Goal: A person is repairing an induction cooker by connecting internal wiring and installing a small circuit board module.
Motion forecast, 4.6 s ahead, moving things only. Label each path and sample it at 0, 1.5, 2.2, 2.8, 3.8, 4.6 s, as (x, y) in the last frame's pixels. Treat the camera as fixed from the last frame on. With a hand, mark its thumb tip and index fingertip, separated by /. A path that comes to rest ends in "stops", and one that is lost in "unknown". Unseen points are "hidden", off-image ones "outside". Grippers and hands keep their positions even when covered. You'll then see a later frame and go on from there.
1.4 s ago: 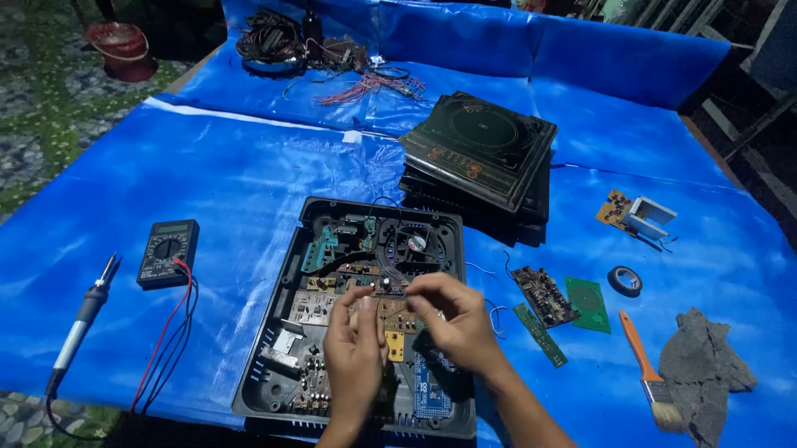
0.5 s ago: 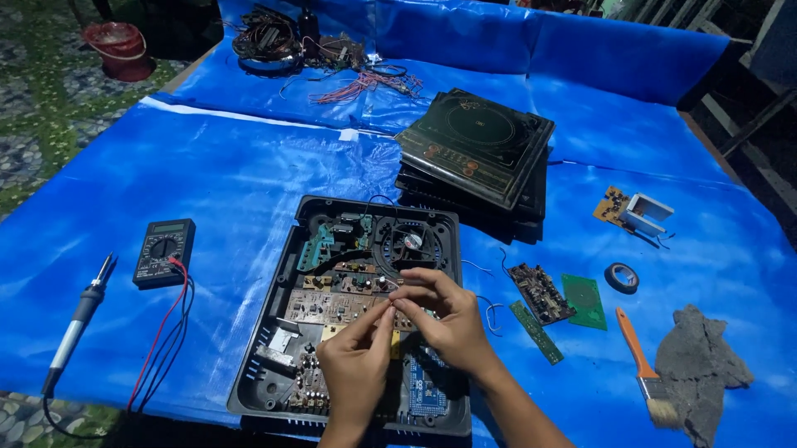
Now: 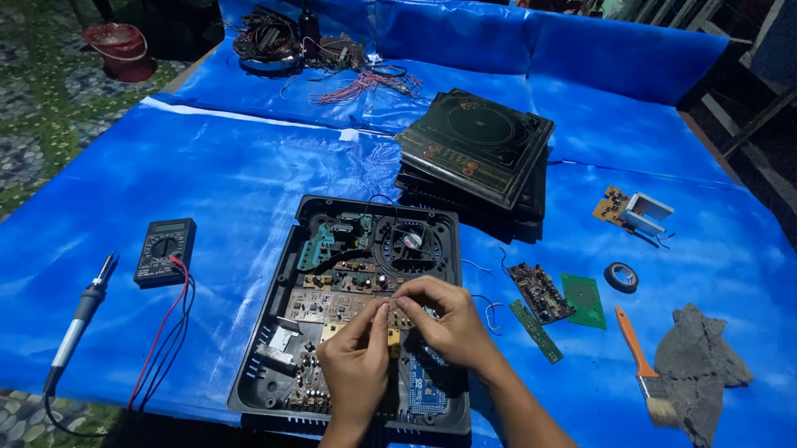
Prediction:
short thin white wire: (390, 300) (387, 307) (383, 309) (367, 321) (344, 304) (362, 311)
left hand: (386, 314)/(386, 300) (380, 323)/(378, 305) (374, 326)/(373, 308) (357, 334)/(356, 312) (296, 322)/(296, 307) (345, 326)/(350, 303)
right hand: (402, 307)/(394, 301) (402, 311)/(397, 310) (395, 314)/(394, 311) (382, 331)/(377, 331) (385, 316)/(382, 315) (378, 317)/(374, 315)

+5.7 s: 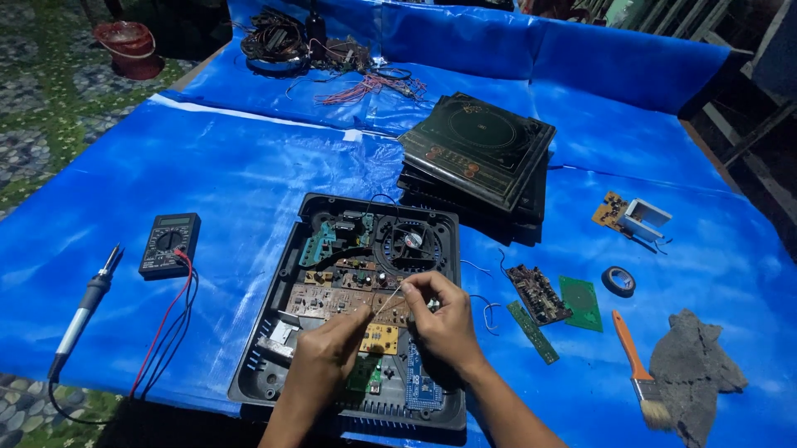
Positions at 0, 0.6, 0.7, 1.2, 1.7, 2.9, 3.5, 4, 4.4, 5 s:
short thin white wire: (387, 301) (377, 296) (377, 296) (377, 295) (376, 296) (365, 311) (366, 305) (366, 298) (365, 305) (365, 309)
left hand: (361, 333)/(371, 308) (348, 318)/(353, 300) (347, 317)/(354, 297) (347, 318)/(353, 300) (337, 314)/(340, 296) (346, 323)/(353, 302) (341, 319)/(347, 301) (337, 316)/(340, 300) (344, 320)/(341, 291) (345, 322)/(348, 307)
right hand: (406, 292)/(403, 291) (401, 293)/(400, 294) (401, 291)/(400, 294) (402, 293)/(402, 293) (407, 288)/(405, 287) (377, 322)/(372, 319) (386, 311)/(381, 310) (389, 306)/(385, 305) (385, 313)/(380, 308) (382, 315)/(379, 308)

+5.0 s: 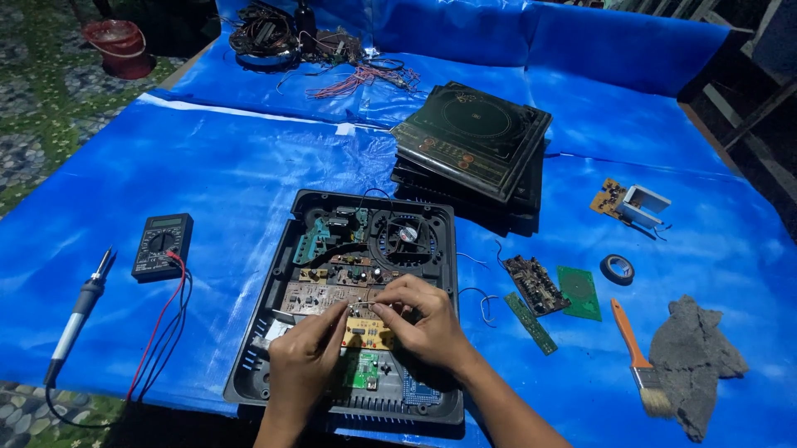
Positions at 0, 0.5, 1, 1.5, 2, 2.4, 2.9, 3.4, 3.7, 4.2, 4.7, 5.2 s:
short thin white wire: (361, 305) (362, 302) (362, 299) (362, 297) (358, 303) (358, 314) (364, 311) (364, 316) (364, 303) (370, 286) (365, 282) (328, 254)
left hand: (342, 319)/(344, 303) (343, 317)/(347, 303) (340, 316)/(343, 301) (339, 316)/(342, 297) (340, 317)/(342, 298) (344, 319)/(346, 302) (356, 323)/(363, 306) (355, 322)/(361, 309) (344, 319)/(348, 308) (238, 303)/(229, 297) (256, 314)/(264, 315) (254, 311)/(263, 315)
right hand: (378, 311)/(375, 304) (378, 309)/(373, 303) (384, 302)/(379, 299) (385, 303)/(380, 299) (375, 314)/(372, 305) (372, 322)/(366, 312) (372, 323)/(368, 306) (372, 324)/(370, 320) (383, 310)/(379, 311) (393, 288)/(388, 287) (376, 265)/(374, 262) (331, 236)/(331, 235)

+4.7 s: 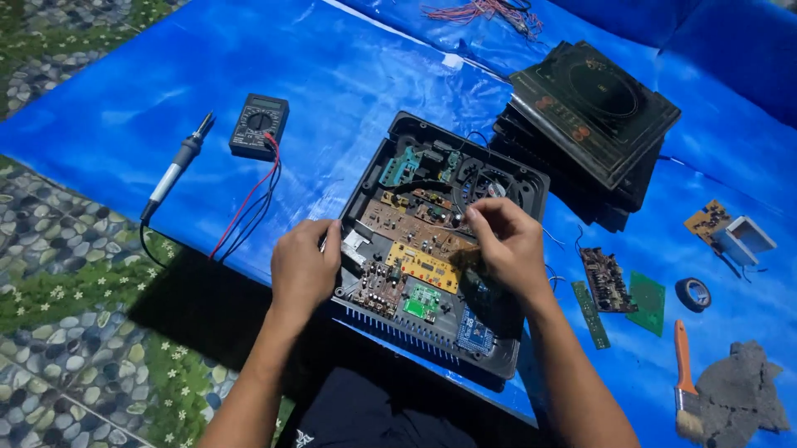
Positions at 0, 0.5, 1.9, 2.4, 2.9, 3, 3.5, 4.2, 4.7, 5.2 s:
short thin white wire: (451, 228) (415, 188) (394, 173) (396, 177) (398, 176) (398, 176) (396, 178) (400, 176) (402, 182) (403, 182)
right hand: (468, 215)/(465, 211) (424, 172)/(423, 171) (399, 170)/(398, 165) (402, 173)/(400, 166) (404, 175)/(400, 166) (405, 177)/(403, 168) (401, 178)/(400, 171) (407, 171)/(402, 162) (412, 179)/(402, 170) (415, 181)/(402, 170)

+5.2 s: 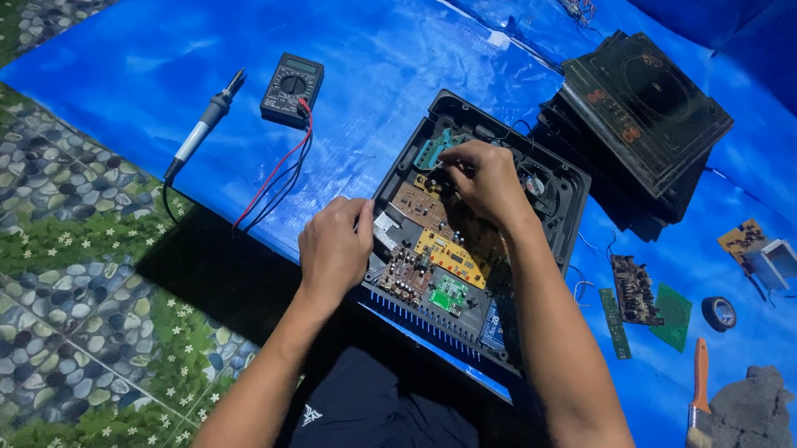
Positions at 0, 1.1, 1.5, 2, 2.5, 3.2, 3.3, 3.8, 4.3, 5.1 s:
right hand: (451, 167)/(439, 154) (449, 166)/(438, 153) (449, 165)/(438, 152) (452, 163)/(441, 152) (452, 168)/(441, 154) (452, 178)/(447, 167) (449, 181)/(446, 170) (445, 188)/(440, 168) (454, 184)/(449, 168) (458, 182)/(454, 167)

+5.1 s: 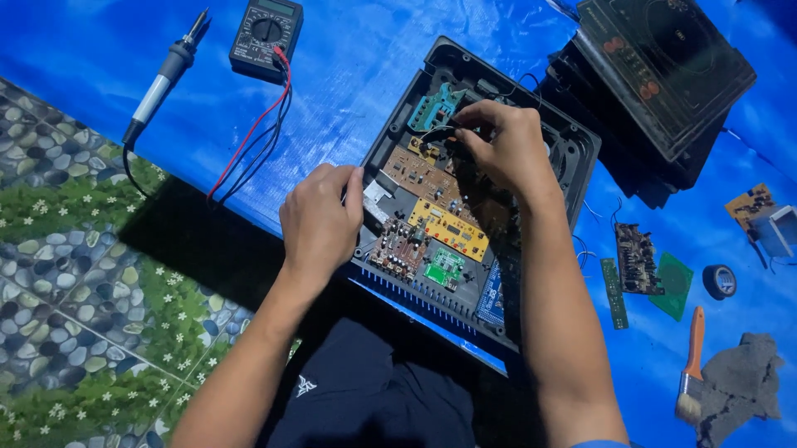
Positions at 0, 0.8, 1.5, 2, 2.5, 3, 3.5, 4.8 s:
right hand: (462, 133)/(459, 116) (452, 151)/(450, 139) (452, 155)/(452, 142) (452, 152)/(451, 141) (449, 153)/(448, 142) stops

